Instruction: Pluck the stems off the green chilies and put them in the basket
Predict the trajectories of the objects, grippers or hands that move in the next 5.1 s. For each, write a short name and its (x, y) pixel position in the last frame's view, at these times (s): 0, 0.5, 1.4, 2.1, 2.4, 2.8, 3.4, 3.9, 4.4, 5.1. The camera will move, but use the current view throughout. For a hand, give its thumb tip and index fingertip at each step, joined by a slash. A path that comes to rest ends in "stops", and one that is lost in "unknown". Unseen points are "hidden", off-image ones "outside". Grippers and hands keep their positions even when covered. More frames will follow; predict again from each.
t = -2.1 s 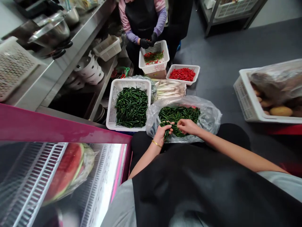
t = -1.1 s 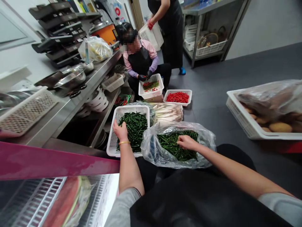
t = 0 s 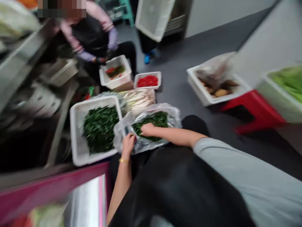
handful of green chilies: hidden (155, 133) (137, 141) (143, 142) (144, 141) (139, 133) (147, 134) (144, 141) (151, 137) (141, 141)
left hand: (137, 136)/(137, 138) (158, 130)/(157, 132) (139, 134)/(138, 134) (142, 136)/(142, 137) (144, 132)/(146, 132) (144, 130)/(142, 131) (152, 133)/(151, 133) (148, 143)/(149, 145) (156, 136)/(155, 133) (147, 135)/(147, 136)
right hand: (148, 130)/(148, 126) (150, 124)/(149, 123) (157, 128)/(158, 126) (154, 128)/(156, 126) (152, 130)/(155, 131) (158, 127)/(159, 127) (152, 129)/(153, 128) (156, 133)/(159, 135) (164, 132)/(166, 132) (157, 122)/(159, 122)

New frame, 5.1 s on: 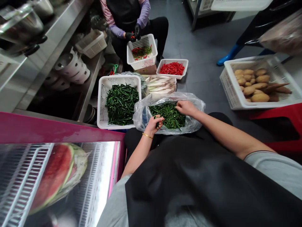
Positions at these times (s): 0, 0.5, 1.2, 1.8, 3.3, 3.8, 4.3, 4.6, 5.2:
handful of green chilies: (157, 122) (167, 119) (164, 125) (156, 122) (161, 125) (146, 123) (151, 120) (152, 121) (158, 121)
left hand: (164, 118)/(163, 119) (174, 121)/(169, 122) (173, 128)/(168, 128) (164, 118)/(162, 118) (166, 118)/(165, 120) (149, 118)/(150, 117) (153, 113)/(153, 115) (155, 115)/(155, 116) (166, 116)/(163, 117)
right hand: (176, 109)/(176, 110) (170, 119)/(172, 120) (168, 121)/(174, 124) (174, 110)/(175, 112) (175, 115)/(176, 115) (159, 112)/(158, 110) (185, 110)/(181, 107) (177, 126)/(177, 127) (170, 124)/(173, 128)

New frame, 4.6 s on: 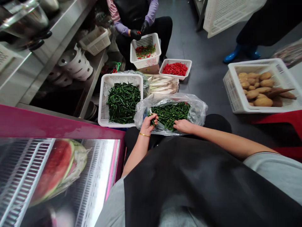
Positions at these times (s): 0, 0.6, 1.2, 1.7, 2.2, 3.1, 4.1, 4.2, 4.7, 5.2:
handful of green chilies: (152, 120) (159, 121) (160, 124) (165, 123) (161, 123) (165, 123) (159, 120) (159, 122) (153, 121) (162, 125)
left hand: (157, 115)/(156, 116) (167, 116)/(164, 117) (162, 119)/(162, 118) (171, 116)/(168, 117) (166, 116)/(166, 116) (168, 115)/(167, 117) (165, 115)/(162, 117) (163, 115)/(161, 117) (152, 117)/(152, 115) (168, 121)/(165, 119)
right hand: (177, 127)/(177, 128) (170, 124)/(173, 129) (183, 119)/(185, 118) (174, 121)/(175, 121) (170, 123)/(173, 127) (173, 119)/(177, 123) (169, 121)/(172, 124) (170, 123)/(173, 128) (168, 109)/(168, 107) (167, 124)/(167, 125)

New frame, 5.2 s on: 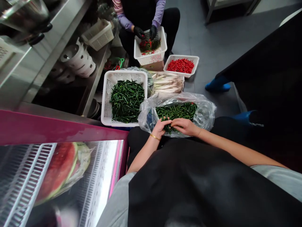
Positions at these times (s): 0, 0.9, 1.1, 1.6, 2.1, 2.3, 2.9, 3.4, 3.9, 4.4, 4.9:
handful of green chilies: (167, 125) (157, 123) (159, 121) (162, 124) (153, 124) (156, 125) (166, 126) (127, 91) hidden hidden hidden
left hand: (173, 121)/(171, 120) (164, 122)/(161, 119) (166, 120)/(162, 118) (169, 123)/(166, 121) (158, 119)/(156, 120) (160, 120)/(159, 120) (170, 120)/(169, 118) (126, 84)/(127, 87) (168, 124)/(169, 121) (164, 114)/(165, 114) (176, 121)/(175, 124)
right hand: (173, 125)/(172, 126) (173, 118)/(173, 117) (170, 119)/(171, 118) (166, 113)/(171, 118) (166, 114)/(168, 114) (166, 119)/(168, 116) (165, 116)/(166, 117) (176, 120)/(180, 122) (184, 111)/(183, 107) (172, 111)/(175, 109) (172, 116)/(174, 118)

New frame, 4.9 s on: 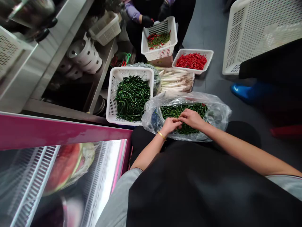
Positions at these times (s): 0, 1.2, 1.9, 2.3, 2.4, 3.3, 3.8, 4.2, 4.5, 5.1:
handful of green chilies: hidden (168, 105) (162, 114) (166, 110) (167, 110) (168, 115) (162, 117) (168, 114) (169, 116) (168, 119)
left hand: (183, 123)/(182, 126) (170, 103)/(167, 106) (162, 105)/(163, 111) (171, 105)/(170, 109) (173, 107)/(171, 110) (175, 111)/(173, 114) (170, 111)/(169, 115) (172, 111)/(169, 112) (172, 113)/(172, 112) (174, 113)/(173, 116)
right hand: (179, 118)/(181, 120) (180, 118)/(184, 117) (169, 110)/(172, 108) (173, 113)/(175, 115) (173, 113)/(176, 116) (177, 115)/(178, 116) (174, 119)/(175, 123) (178, 111)/(177, 109) (179, 114)/(179, 114) (176, 121)/(173, 121)

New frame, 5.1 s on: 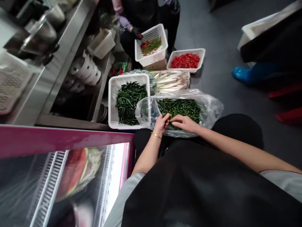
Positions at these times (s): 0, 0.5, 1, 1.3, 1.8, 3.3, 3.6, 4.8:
handful of green chilies: (166, 120) (174, 129) (158, 117) (159, 116) (140, 88) (180, 132) (176, 113) (175, 123)
left hand: (171, 113)/(171, 116) (177, 122)/(177, 127) (162, 111)/(164, 112) (161, 117)/(155, 111) (147, 85)/(142, 83) (181, 133)/(180, 133) (184, 114)/(184, 111) (177, 113)/(175, 119)
right hand: (173, 120)/(171, 121) (175, 115)/(175, 114) (181, 111)/(181, 110) (167, 110)/(170, 100) (166, 107)/(162, 104) (196, 109)/(196, 109) (187, 105)/(188, 108) (175, 117)/(181, 122)

